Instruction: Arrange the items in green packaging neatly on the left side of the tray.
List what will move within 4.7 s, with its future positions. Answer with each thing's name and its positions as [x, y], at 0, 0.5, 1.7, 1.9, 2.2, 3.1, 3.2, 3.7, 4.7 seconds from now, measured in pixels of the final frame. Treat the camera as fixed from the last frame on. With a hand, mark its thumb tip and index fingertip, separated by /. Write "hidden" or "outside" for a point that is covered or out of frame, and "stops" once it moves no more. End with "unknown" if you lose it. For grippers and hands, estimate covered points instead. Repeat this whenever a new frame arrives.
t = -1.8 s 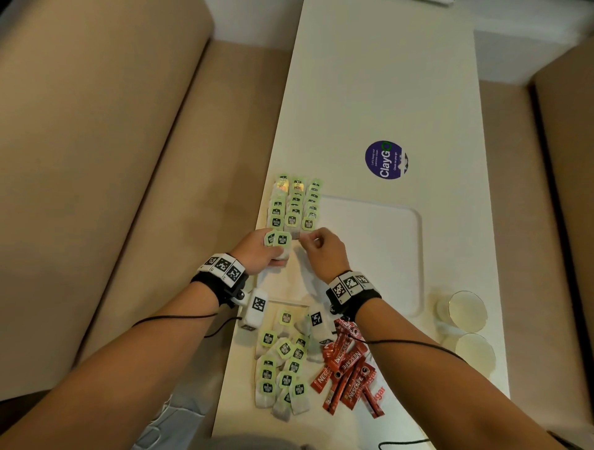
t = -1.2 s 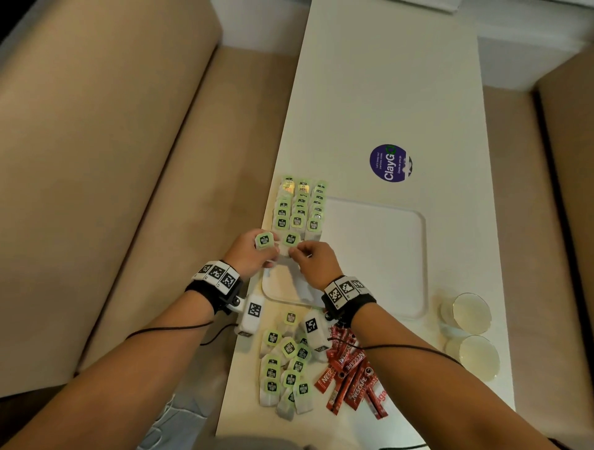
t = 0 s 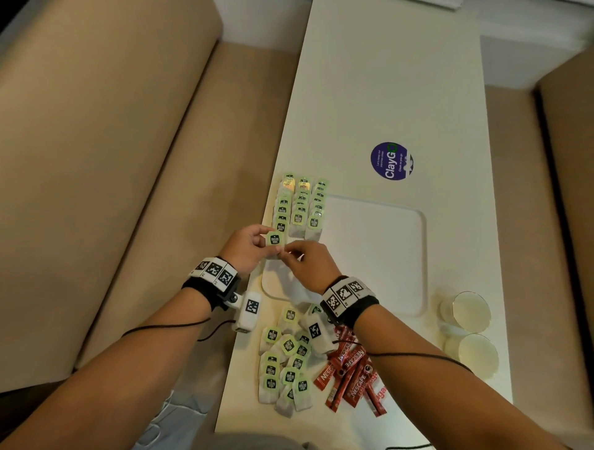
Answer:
green tea packet: [275, 239] [299, 230] stops
left hand: [283, 248]/[277, 232] [281, 243]/[280, 236] [280, 302]/[274, 299] [281, 342]/[281, 321] [282, 363]/[295, 330] [282, 349]/[288, 333] [284, 357]/[289, 335] [285, 352]/[287, 331] [314, 306]/[304, 284]
right hand: [281, 249]/[281, 255] [303, 240]/[303, 250] [300, 311]/[302, 308] [300, 345]/[302, 329] [295, 360]/[304, 332] [301, 353]/[304, 335] [303, 348]/[304, 334] [314, 345]/[307, 339] [315, 316]/[309, 311]

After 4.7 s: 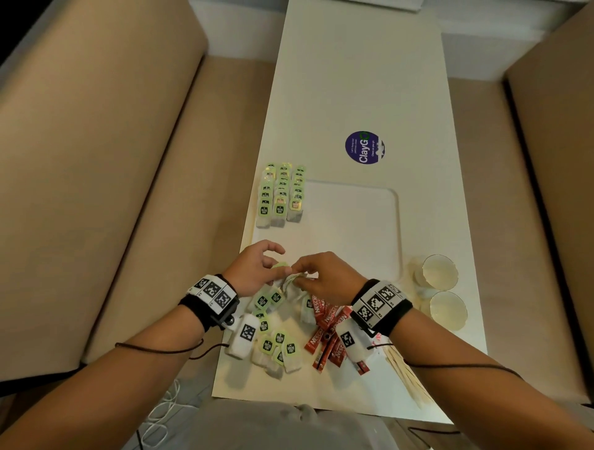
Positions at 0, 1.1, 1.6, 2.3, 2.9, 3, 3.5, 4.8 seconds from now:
green tea packet: hidden hidden [284, 217] [289, 215] [295, 212] [295, 209] stops
green tea packet: hidden hidden hidden [270, 228] [268, 224] [270, 223] [268, 224] [263, 213]
left hand: [292, 270]/[284, 254] [290, 221]/[303, 232] [291, 235]/[294, 225] [286, 227]/[290, 225] [272, 233]/[281, 227] [274, 233]/[285, 224] [275, 231]/[281, 219] [248, 234]/[248, 229]
right hand: [294, 279]/[289, 276] [295, 236]/[286, 228] [288, 218]/[291, 217] [287, 227]/[297, 238] [297, 225]/[302, 234] [297, 222]/[301, 230] [279, 226]/[284, 236] [264, 227]/[270, 229]

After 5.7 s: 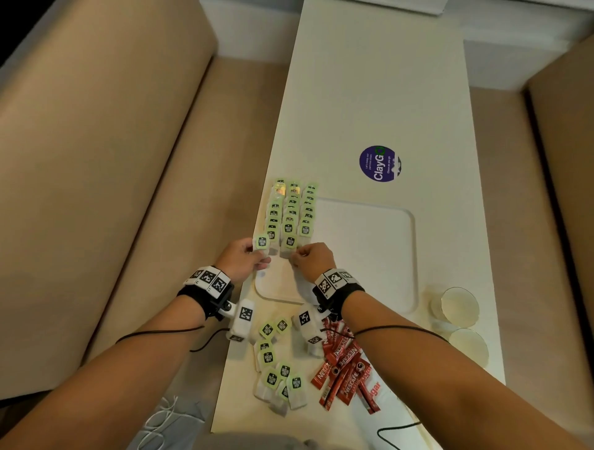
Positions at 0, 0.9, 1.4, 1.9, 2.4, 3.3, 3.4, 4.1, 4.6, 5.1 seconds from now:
green tea packet: [262, 242] [280, 241] [307, 236] [305, 239] stops
left hand: [263, 253]/[269, 246] [278, 250]/[279, 252] [264, 245]/[266, 243] [266, 249]/[269, 240] [270, 247]/[273, 229] [266, 238]/[271, 219] [266, 238]/[271, 217] [271, 270]/[265, 265] [268, 338]/[276, 311] [276, 336]/[280, 320]
right hand: [291, 256]/[292, 262] [283, 240]/[283, 252] [310, 245]/[312, 258] [309, 246]/[316, 242] [299, 252]/[302, 233] [294, 227]/[302, 210] [298, 220]/[308, 204] [311, 256]/[308, 241] [310, 324]/[298, 307] [315, 323]/[316, 313]

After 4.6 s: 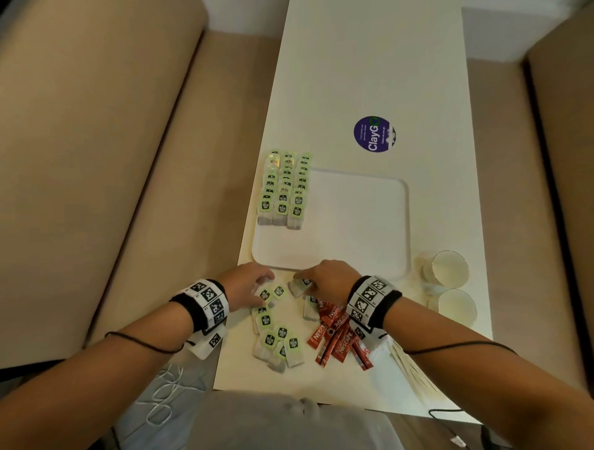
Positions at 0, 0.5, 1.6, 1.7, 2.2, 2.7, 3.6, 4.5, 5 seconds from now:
green tea packet: hidden hidden hidden hidden hidden hidden [269, 228] [264, 212] [263, 211]
green tea packet: hidden hidden hidden hidden hidden hidden hidden [250, 223] [263, 221]
green tea packet: hidden hidden hidden hidden hidden hidden [248, 233] [232, 218] [244, 217]
left hand: [266, 302]/[272, 277] [273, 301]/[276, 287] [293, 276]/[298, 269] [293, 279]/[298, 269] [280, 289]/[288, 270] [292, 295]/[292, 287] [263, 236]/[262, 240] [245, 229]/[251, 231] [259, 226]/[261, 226]
right hand: [305, 288]/[294, 273] [310, 287]/[312, 279] [299, 273]/[298, 265] [296, 275]/[299, 260] [310, 314]/[308, 295] [303, 291]/[304, 291] [274, 238]/[279, 246] [270, 219]/[275, 229] [266, 231]/[271, 241]

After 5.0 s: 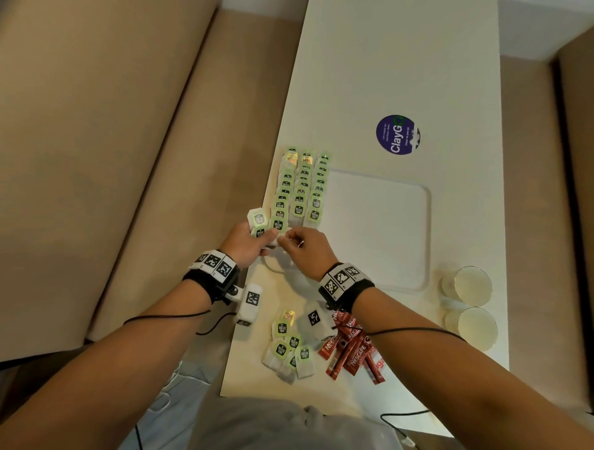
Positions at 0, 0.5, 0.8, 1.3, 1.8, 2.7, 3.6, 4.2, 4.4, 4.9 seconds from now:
green tea packet: [278, 225] [294, 219] stops
green tea packet: [258, 219] [262, 218] [269, 221] [290, 226] [317, 230] hidden [314, 221] stops
green tea packet: [260, 232] [262, 231] [266, 235] [272, 234] [276, 235] [283, 244] [283, 226] stops
left hand: [274, 230]/[275, 229] [275, 232]/[274, 233] [281, 238]/[281, 235] [288, 237]/[286, 227] [289, 236]/[290, 228] [286, 253]/[297, 224] [277, 235]/[279, 232] [254, 252]/[256, 250] [262, 269]/[264, 267] [281, 343]/[292, 297]
right hand: [281, 236]/[286, 246] [299, 227]/[297, 234] [298, 225]/[311, 241] [292, 225]/[293, 232] [315, 237]/[327, 252] [298, 233]/[292, 227] [285, 233]/[291, 248] [280, 234]/[294, 249] [283, 247]/[289, 259] [296, 324]/[298, 307]

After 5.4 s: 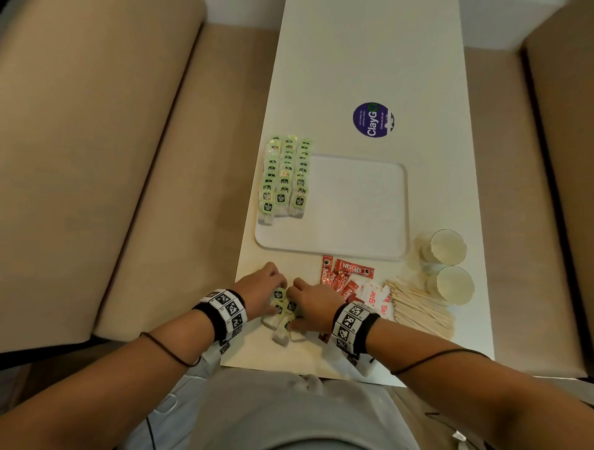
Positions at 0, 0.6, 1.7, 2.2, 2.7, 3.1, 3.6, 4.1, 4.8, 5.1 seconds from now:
green tea packet: hidden hidden hidden [283, 227] [290, 207] [283, 206] [282, 200] stops
green tea packet: hidden hidden hidden [268, 229] [260, 218] [265, 215] [270, 217] [279, 211] [299, 205] hidden
small bunch of green tea packets: [278, 304] [283, 277] [272, 232] [254, 230] [248, 219] [254, 215] [257, 213] [262, 210] stops
left hand: [275, 310]/[284, 285] [286, 288]/[282, 281] [287, 249]/[290, 237] [276, 242]/[274, 231] [262, 227]/[264, 222] [262, 223]/[265, 218] [272, 224]/[275, 214] [273, 219]/[275, 211] [270, 216]/[274, 216] [276, 222]/[277, 215]
right hand: [289, 324]/[293, 294] [299, 289]/[301, 283] [287, 231]/[287, 226] [285, 226]/[289, 228] [290, 219]/[295, 229] [286, 217]/[292, 229] [278, 207]/[281, 219] [282, 218]/[286, 224] [301, 213]/[308, 220] [283, 205]/[287, 212]

